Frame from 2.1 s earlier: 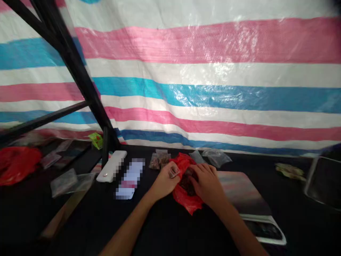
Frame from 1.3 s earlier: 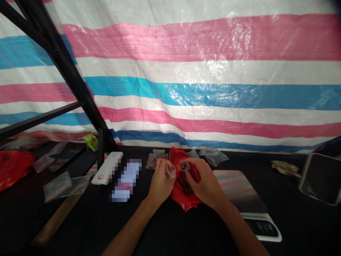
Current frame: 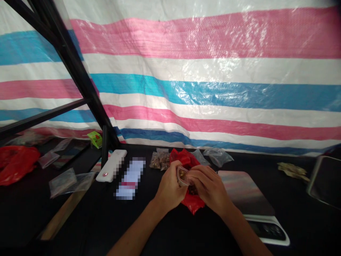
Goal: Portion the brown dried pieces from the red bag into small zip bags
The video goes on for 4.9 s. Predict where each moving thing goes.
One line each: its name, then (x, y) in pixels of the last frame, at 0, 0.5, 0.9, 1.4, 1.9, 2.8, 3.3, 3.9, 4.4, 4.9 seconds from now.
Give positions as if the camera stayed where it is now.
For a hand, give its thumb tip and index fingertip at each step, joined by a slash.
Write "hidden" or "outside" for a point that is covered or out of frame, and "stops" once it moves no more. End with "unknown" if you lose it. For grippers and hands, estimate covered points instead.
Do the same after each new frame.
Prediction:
small clear scoop cup: (187, 182) (189, 187) (190, 192) stops
small clear zip bag: (183, 176) (188, 176) (236, 181) (243, 189) (243, 189) (225, 187) (209, 189) (214, 192) (249, 191) (249, 191)
left hand: (187, 180)/(183, 168) (198, 187)/(191, 169) (178, 167)/(185, 173) (196, 192)/(196, 179) (188, 177)/(191, 183) (177, 170)/(180, 182) (177, 169)/(178, 183) (178, 170)/(179, 184) (182, 173)/(182, 187) (180, 172)/(179, 186)
right hand: (193, 177)/(186, 177) (190, 171)/(187, 164) (231, 179)/(227, 170) (289, 195)/(288, 185) unknown

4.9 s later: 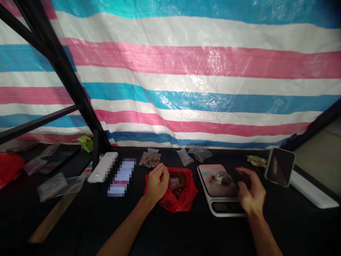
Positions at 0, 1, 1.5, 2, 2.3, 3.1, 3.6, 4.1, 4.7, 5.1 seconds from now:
small clear zip bag: (222, 179) (207, 169) (171, 170) (169, 171) (169, 173) (172, 173) (172, 176) (170, 180) (167, 179) (166, 175)
left hand: (166, 167)/(165, 179) (172, 171)/(170, 175) (170, 174)/(172, 163) (170, 169)/(170, 166) (170, 168)/(170, 169) (170, 167)/(172, 166) (171, 167)/(172, 167) (173, 167)/(175, 168) (173, 168)/(174, 170) (171, 164)/(171, 168)
right hand: (241, 181)/(238, 169) (201, 169)/(203, 154) (176, 168)/(177, 155) (176, 166)/(179, 156) (176, 166)/(179, 158) (177, 164)/(179, 155) (180, 163)/(182, 156) (176, 165)/(179, 154) (177, 165)/(177, 156) (181, 162)/(183, 156)

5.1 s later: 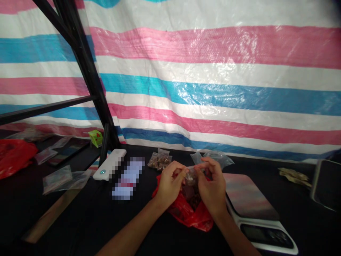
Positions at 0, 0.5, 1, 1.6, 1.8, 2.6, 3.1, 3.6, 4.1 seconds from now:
red plastic bag of brown pieces: (188, 208) (188, 208) (188, 208) (188, 208) (188, 208) (188, 208) (188, 208) (195, 196) (194, 183)
small clear scoop cup: (191, 193) (191, 193) (191, 193) (191, 193) (191, 193) (191, 193) (191, 193) (197, 174) (206, 181)
small clear zip bag: (191, 178) (180, 156) stops
small clear zip bag: (197, 158) (197, 158) (200, 163) (195, 159) (193, 160) (188, 172) (184, 171) (193, 197) (182, 184)
left hand: (187, 168)/(186, 172) (175, 163)/(172, 158) (190, 180)/(196, 170) (189, 176)/(189, 162) (192, 181)/(190, 158) (187, 179)/(195, 161) (186, 173)/(187, 166) (194, 202)/(197, 195) (184, 188)/(184, 183)
right hand: (198, 167)/(201, 159) (200, 169)/(199, 168) (203, 174)/(199, 170) (200, 165)/(196, 162) (191, 169)/(188, 162) (191, 172)/(189, 176) (200, 181)/(195, 184) (199, 177)/(193, 171) (210, 186)/(200, 182)

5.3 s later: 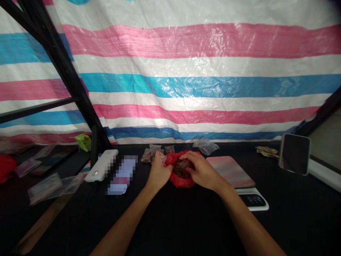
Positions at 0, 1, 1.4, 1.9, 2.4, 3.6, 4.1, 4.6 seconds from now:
small clear zip bag: (161, 159) (164, 160) (167, 162) (163, 161) (161, 159) (171, 165) (173, 166) (169, 163)
left hand: (169, 167)/(165, 159) (172, 169)/(170, 162) (173, 170)/(171, 163) (172, 166)/(168, 160) (168, 156)/(166, 156) (178, 167)/(175, 160) (179, 166)/(176, 163) (179, 170)/(175, 162)
right hand: (190, 169)/(180, 162) (189, 169)/(185, 166) (191, 171)/(182, 167) (187, 171)/(182, 167) (185, 165)/(182, 158) (181, 165)/(174, 158) (182, 161)/(177, 153) (193, 165)/(180, 158)

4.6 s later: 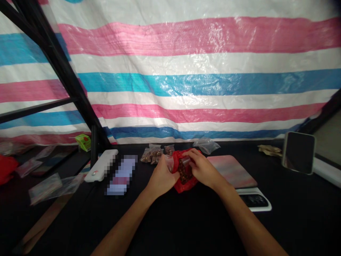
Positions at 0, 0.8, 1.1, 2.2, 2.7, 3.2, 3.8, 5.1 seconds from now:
red plastic bag of brown pieces: (185, 172) (182, 166) (181, 166) (183, 172) (183, 172) (184, 173) (185, 175) (181, 172)
small clear scoop cup: (186, 161) (183, 165) (183, 165) (174, 161) (176, 157) (185, 158) (184, 157) (183, 165)
small clear zip bag: (169, 163) (161, 158) (159, 156) (170, 165) (169, 162) (165, 160) (161, 157) (159, 158)
left hand: (180, 169)/(175, 162) (171, 165)/(173, 158) (171, 167)/(171, 163) (177, 164)/(175, 161) (175, 162)/(173, 162) unknown
right hand: (193, 165)/(181, 157) (187, 171)/(178, 162) (186, 171)/(178, 163) (181, 163)/(172, 156) (183, 160)/(179, 154) (190, 158)/(187, 154) (189, 158)/(185, 153) (188, 169)/(183, 163)

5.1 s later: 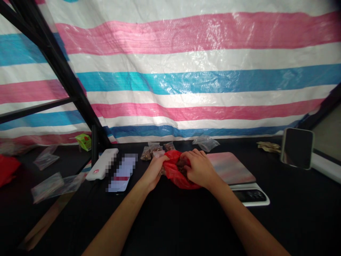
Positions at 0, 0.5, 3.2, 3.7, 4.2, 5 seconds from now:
red plastic bag of brown pieces: (180, 170) (184, 171) (181, 173) (179, 172) (179, 170) (184, 176)
small clear scoop cup: (182, 163) (183, 154) (182, 165) (182, 163) (182, 163) (174, 155)
small clear zip bag: (158, 156) (164, 155) hidden (160, 157) (158, 155) (169, 161)
left hand: (172, 157)/(170, 159) (174, 157)/(169, 151) unknown
right hand: (187, 167)/(182, 161) (187, 159)/(182, 151) (187, 171)/(180, 162) (188, 169)/(180, 162) (183, 168)/(179, 162) (180, 159)/(171, 149)

